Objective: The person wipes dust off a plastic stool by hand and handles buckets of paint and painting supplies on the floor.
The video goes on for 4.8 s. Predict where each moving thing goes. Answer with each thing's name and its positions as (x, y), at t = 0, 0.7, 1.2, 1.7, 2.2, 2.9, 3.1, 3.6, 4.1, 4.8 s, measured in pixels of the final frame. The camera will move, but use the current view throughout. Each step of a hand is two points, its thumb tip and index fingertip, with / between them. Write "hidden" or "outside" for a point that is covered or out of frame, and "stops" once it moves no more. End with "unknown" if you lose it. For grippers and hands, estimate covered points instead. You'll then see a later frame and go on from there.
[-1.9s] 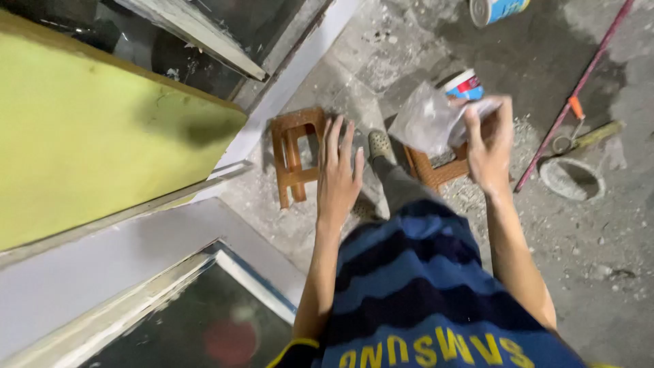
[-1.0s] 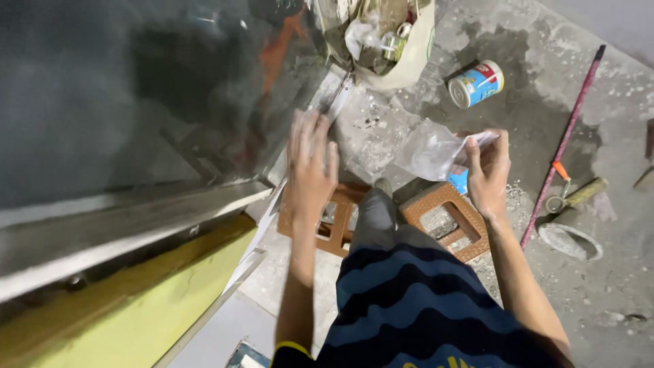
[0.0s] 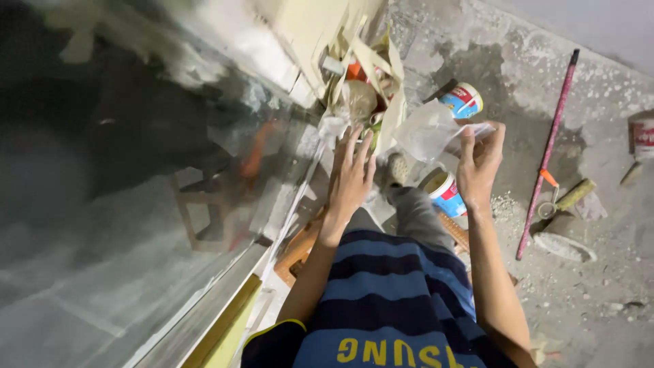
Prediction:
clear plastic bag: (429, 131) (428, 73) (394, 88) (392, 84) hidden hidden hidden hidden hidden hidden
left hand: (373, 157)/(369, 130) (392, 129)/(380, 106) (370, 124)/(359, 104) (361, 112)/(345, 93) (368, 125)/(350, 114) (395, 120)/(374, 111) (387, 125)/(377, 114) (391, 128)/(382, 120) (391, 127)/(380, 121) (384, 152)/(364, 156)
right hand: (469, 129)/(474, 129) (462, 55)/(469, 47) (408, 69)/(409, 63) (397, 68)/(400, 63) (391, 88)/(387, 86) (393, 90)/(381, 87) (388, 88)/(374, 81) (398, 95)/(388, 102) (409, 100)/(391, 95) (389, 118)/(381, 112)

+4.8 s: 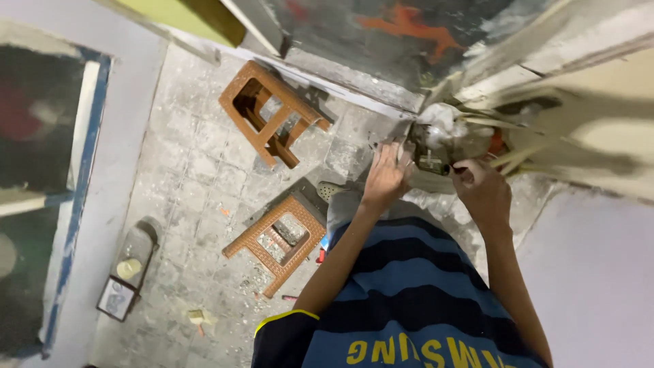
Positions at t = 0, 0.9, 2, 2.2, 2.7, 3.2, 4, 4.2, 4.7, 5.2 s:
left hand: (410, 171)/(407, 151) (228, 175)/(206, 165) (138, 198)/(119, 205) (119, 218)/(100, 227) (43, 308)/(27, 327) (49, 360)/outside outside outside outside outside
right hand: (453, 174)/(458, 165) (257, 146)/(245, 134) (125, 176)/(118, 179) (95, 197)/(84, 200) (10, 297)/outside (29, 331)/(11, 346) outside outside outside outside

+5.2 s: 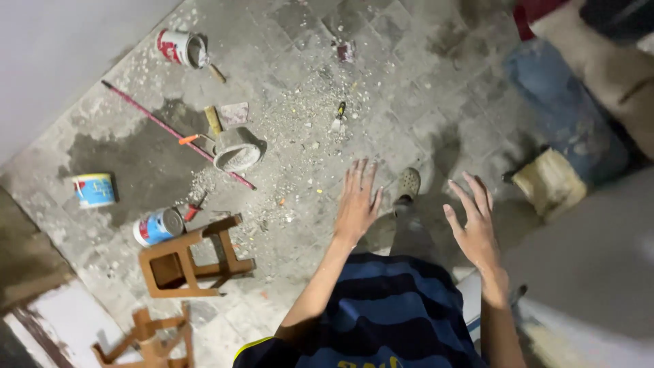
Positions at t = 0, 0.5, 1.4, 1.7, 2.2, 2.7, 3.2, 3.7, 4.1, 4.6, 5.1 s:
putty knife with black and yellow handle: (339, 116) (339, 116) (339, 116) (339, 116) (339, 116) (340, 115) (346, 112) (340, 82) (320, 62) (352, 73) (457, 152)
left hand: (382, 188)/(373, 163) (376, 108)/(353, 90) (326, 17)/(300, 14) (322, 44)/(298, 48) (334, 106)/(320, 113) (360, 134)/(351, 143) (363, 130)/(354, 138) (356, 119)/(345, 132) (361, 107)/(348, 124) (439, 98)/(433, 129) (571, 139)/(584, 169)
right hand: (445, 207)/(450, 183) (463, 62)/(454, 34) outside outside (331, 59)/(320, 59) (352, 105)/(340, 106) (364, 96)/(363, 96) (356, 77)/(350, 71) (344, 52)/(332, 49) (374, 46)/(355, 55) (466, 116)/(445, 130)

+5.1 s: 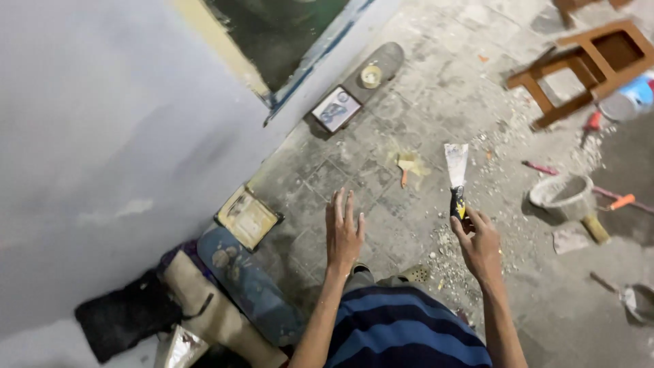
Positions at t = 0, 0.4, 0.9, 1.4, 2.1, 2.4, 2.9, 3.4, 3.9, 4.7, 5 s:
putty knife with black and yellow handle: (457, 186) (402, 157) (394, 74) (380, 22) (356, 32) (354, 63) (360, 87) stops
left hand: (361, 214)/(349, 191) (319, 196)/(303, 178) (331, 131)/(314, 118) (327, 77)/(312, 66) (324, 68)/(312, 60) (333, 86)/(323, 80) (346, 105)/(337, 99) (345, 100)/(336, 95) (346, 65)/(337, 57) outside outside
right hand: (453, 220)/(463, 207) (407, 188)/(418, 173) (406, 100)/(411, 86) (392, 48)/(396, 36) (367, 50)/(369, 42) (364, 77)/(366, 72) (368, 98)/(370, 92) (368, 94)/(370, 88) (376, 64)/(376, 55) outside (460, 7)/outside

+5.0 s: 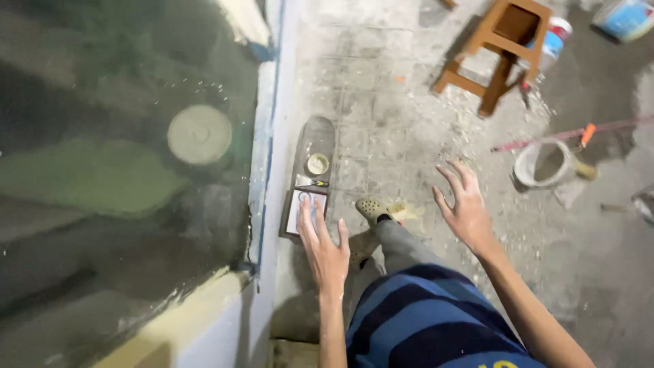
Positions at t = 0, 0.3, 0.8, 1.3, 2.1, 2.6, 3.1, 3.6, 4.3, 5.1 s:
left hand: (340, 219)/(315, 199) (370, 223)/(350, 194) (443, 165)/(438, 127) (496, 109)/(512, 63) (605, 70)/(642, 42) outside outside outside (646, 26)/(650, 1) (514, 76)/(512, 64)
right hand: (432, 189)/(438, 164) (463, 220)/(476, 197) (515, 198)/(537, 177) (562, 160)/(593, 144) (598, 168)/(637, 170) outside outside outside outside (525, 94)/(534, 90)

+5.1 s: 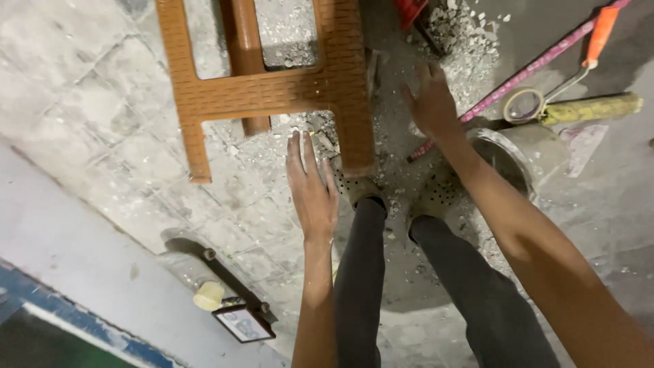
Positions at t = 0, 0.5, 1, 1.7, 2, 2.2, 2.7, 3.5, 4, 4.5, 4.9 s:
paint-stained sanding block: (373, 74) (389, 67) (429, 101) outside hidden hidden hidden outside outside outside outside
left hand: (324, 159)/(304, 132) (311, 147)/(294, 122) (318, 193)/(300, 164) outside unknown
right hand: (402, 84)/(419, 56) (378, 64)/(390, 50) (436, 95)/(466, 80) outside unknown

